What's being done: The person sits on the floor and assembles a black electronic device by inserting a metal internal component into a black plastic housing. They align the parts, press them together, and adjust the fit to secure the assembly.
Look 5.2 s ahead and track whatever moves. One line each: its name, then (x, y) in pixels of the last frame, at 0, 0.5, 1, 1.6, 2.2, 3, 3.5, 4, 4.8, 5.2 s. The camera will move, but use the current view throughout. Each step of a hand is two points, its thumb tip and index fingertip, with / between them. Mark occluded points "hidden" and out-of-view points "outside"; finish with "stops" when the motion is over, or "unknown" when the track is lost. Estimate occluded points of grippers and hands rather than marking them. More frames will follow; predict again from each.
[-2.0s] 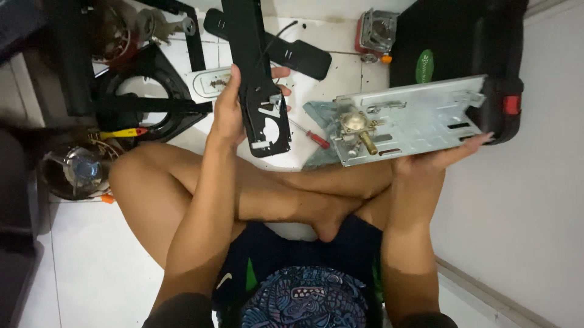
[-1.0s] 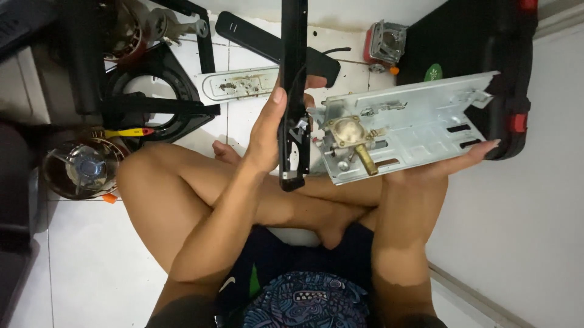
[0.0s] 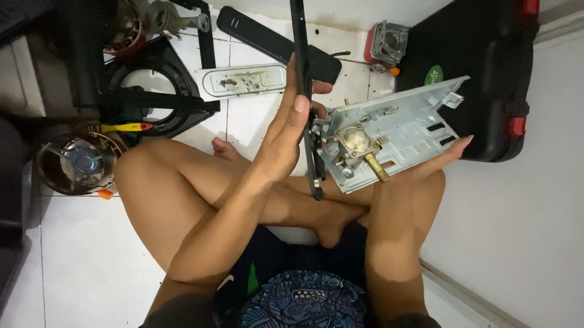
silver metal bracket with brass gas valve: (395, 133) (383, 135) (379, 130) (382, 129) (375, 134) (374, 135) (380, 138) hidden hidden hidden
left hand: (300, 99)/(301, 55) (304, 108)/(305, 59) (310, 116)/(310, 63) (311, 113)/(303, 62) (301, 101)/(299, 59) (300, 101)/(301, 65) (291, 100)/(292, 63) (292, 99)/(302, 63) (295, 97)/(302, 62) (294, 94)/(305, 63)
right hand: (420, 152)/(438, 128) (426, 158)/(440, 136) (430, 161)/(437, 141) (444, 143)/(440, 125) (440, 143)/(418, 130) (445, 146)/(431, 130) (445, 158)/(443, 132) unknown

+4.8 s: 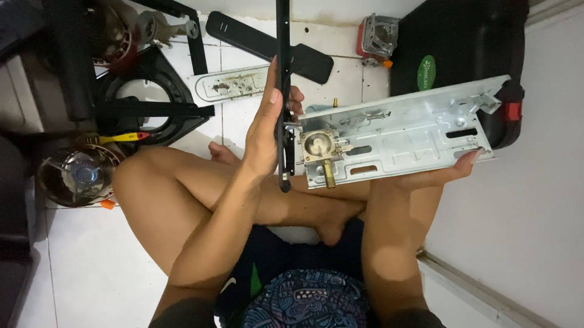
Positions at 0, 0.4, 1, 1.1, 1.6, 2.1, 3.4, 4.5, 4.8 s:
black OMICKO stove front panel: (284, 73) (286, 71) (288, 65) (288, 66) (285, 65) (285, 67) (269, 67) (249, 64) (256, 57)
silver metal bracket with brass gas valve: hidden hidden hidden hidden hidden (370, 121) (357, 116) (350, 85) (353, 80)
left hand: (274, 95)/(281, 59) (273, 92)/(285, 60) (270, 89)/(279, 63) (275, 89)/(282, 63) (280, 88)/(285, 62) (280, 89)/(285, 64) (294, 100)/(279, 83) (301, 109)/(287, 83) (305, 112)/(287, 81)

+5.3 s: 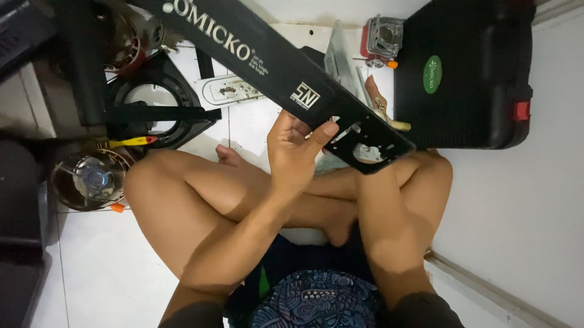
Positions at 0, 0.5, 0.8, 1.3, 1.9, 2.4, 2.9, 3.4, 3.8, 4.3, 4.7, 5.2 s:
black OMICKO stove front panel: (276, 71) (272, 99) (257, 88) (249, 83) (259, 93) (257, 89) (256, 86) (255, 90) (257, 92) (256, 92) (253, 96) (228, 112)
silver metal bracket with brass gas valve: (349, 75) (350, 66) (347, 64) (340, 66) (335, 65) (344, 70) (344, 69) (343, 70) (331, 68) (327, 69) (318, 73) (304, 137)
left hand: (335, 127)/(320, 106) (334, 138)/(327, 129) (325, 128)/(316, 115) (315, 123)/(304, 115) (341, 134)/(314, 107) (327, 132)/(305, 108) (327, 130)/(307, 109) (324, 130)/(307, 116) (331, 130)/(312, 111) (329, 126)/(311, 116) (320, 124)/(303, 123) (277, 133)/(258, 139)
right hand: (382, 75)/(333, 67) (382, 73)/(328, 63) (374, 83)/(324, 74) (364, 91)/(322, 83) (362, 93)/(326, 87) (363, 94)/(332, 89) (364, 94)/(337, 90) (360, 96)/(336, 93) (356, 98)/(335, 97) (355, 100)/(336, 99) (346, 105)/(330, 104) (309, 130)/(295, 130)

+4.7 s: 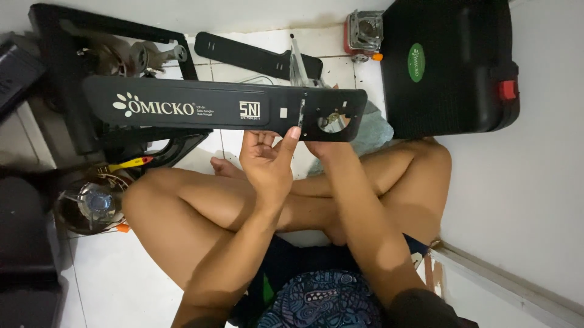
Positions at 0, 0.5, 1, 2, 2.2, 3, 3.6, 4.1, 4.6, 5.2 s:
black OMICKO stove front panel: (225, 107) (209, 123) (213, 126) (203, 122) (200, 123) (206, 123) (202, 133) (204, 130) stops
silver metal bracket with brass gas valve: (301, 73) (294, 138) (296, 132) (296, 136) (295, 139) (297, 138) (296, 143) (297, 140) stops
left hand: (297, 127)/(279, 127) (260, 139)/(241, 147) (264, 139)/(248, 142) (269, 149)/(245, 146) (274, 159)/(244, 143) (275, 161)/(264, 155) (289, 165)/(266, 111) (289, 167)/(271, 120) (294, 165)/(276, 120) (296, 159)/(277, 111)
right hand: (332, 102)/(316, 103) (299, 130)/(284, 132) (299, 126)/(282, 132) (277, 163)/(295, 101) (278, 164)/(297, 105) (279, 164)/(296, 104) (281, 177)/(294, 112) (284, 160)/(295, 106) (289, 150)/(300, 104) (288, 148)/(300, 106)

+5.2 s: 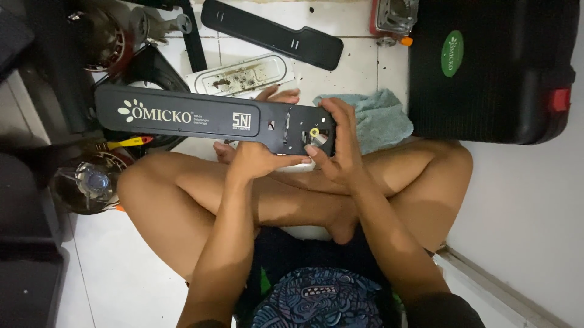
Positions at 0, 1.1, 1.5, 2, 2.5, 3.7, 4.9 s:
left hand: (315, 159)/(298, 105) (309, 160)/(292, 115) (293, 185)/(268, 148) (277, 163)/(281, 108) (286, 162)/(291, 113) (290, 152)/(290, 134) (290, 153)/(290, 133)
right hand: (306, 147)/(324, 100) (310, 162)/(327, 101) (313, 160)/(331, 101) (310, 164)/(330, 106) (310, 165)/(331, 105) (308, 161)/(330, 101) (309, 160)/(328, 101)

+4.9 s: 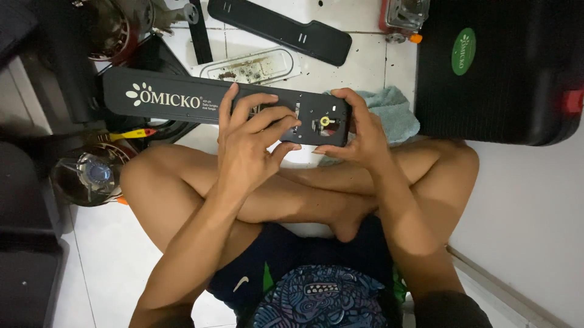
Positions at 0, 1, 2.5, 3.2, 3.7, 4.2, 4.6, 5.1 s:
left hand: (298, 145)/(298, 125) (298, 144)/(298, 124) (304, 141)/(299, 121) (303, 145)/(298, 104) (293, 113)/(296, 97) (297, 146)/(296, 105) (301, 141)/(298, 116) (297, 146)/(297, 101)

